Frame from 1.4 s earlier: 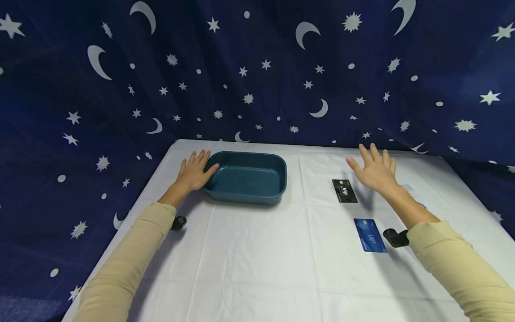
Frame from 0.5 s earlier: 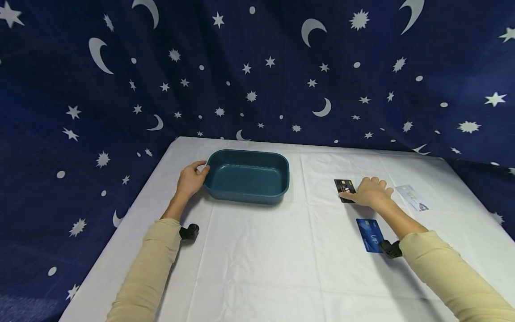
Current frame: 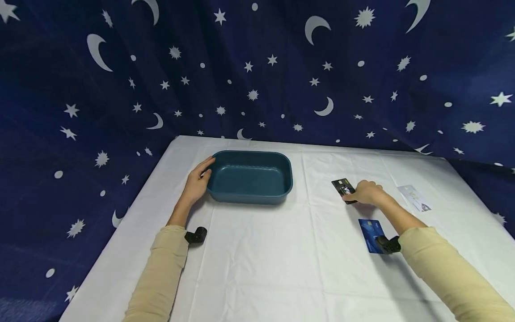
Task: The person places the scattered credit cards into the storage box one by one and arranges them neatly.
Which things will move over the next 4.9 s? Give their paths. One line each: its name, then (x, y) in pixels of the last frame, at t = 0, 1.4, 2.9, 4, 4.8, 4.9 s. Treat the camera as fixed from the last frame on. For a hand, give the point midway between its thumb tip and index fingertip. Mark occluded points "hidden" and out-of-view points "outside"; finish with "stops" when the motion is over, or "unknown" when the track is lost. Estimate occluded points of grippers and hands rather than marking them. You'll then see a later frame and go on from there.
black VIP card: (345, 191) (334, 160) (237, 171) (229, 174) stops
right hand: (361, 199) (349, 160) (248, 164) (241, 172) (316, 150) (333, 157)

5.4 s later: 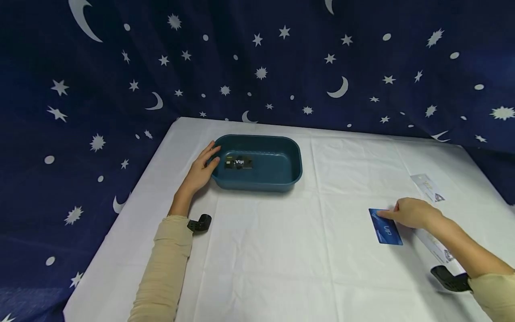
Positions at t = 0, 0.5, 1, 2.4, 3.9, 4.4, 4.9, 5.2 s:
blue credit card: (385, 226) (382, 224) (381, 209) (250, 162) (240, 175) stops
white card with diamond print: (427, 188) (427, 188) (427, 188) (427, 188) hidden hidden hidden (379, 135)
right hand: (398, 217) (393, 228) (393, 211) (258, 156) unknown

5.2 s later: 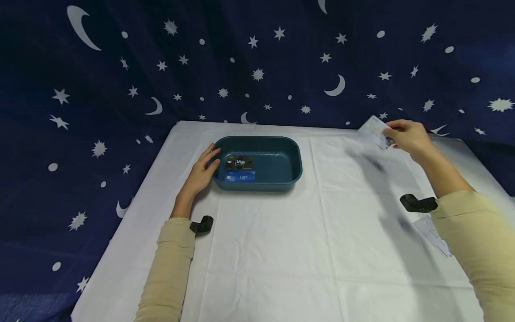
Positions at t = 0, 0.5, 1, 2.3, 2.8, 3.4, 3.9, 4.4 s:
white card with diamond print: (377, 132) (287, 140) (269, 159) (271, 165) stops
white card with diamond print: (432, 236) (432, 236) (432, 236) (432, 236) (427, 212) (422, 189) (296, 146) (271, 175)
right hand: (393, 127) (299, 134) (279, 155) unknown

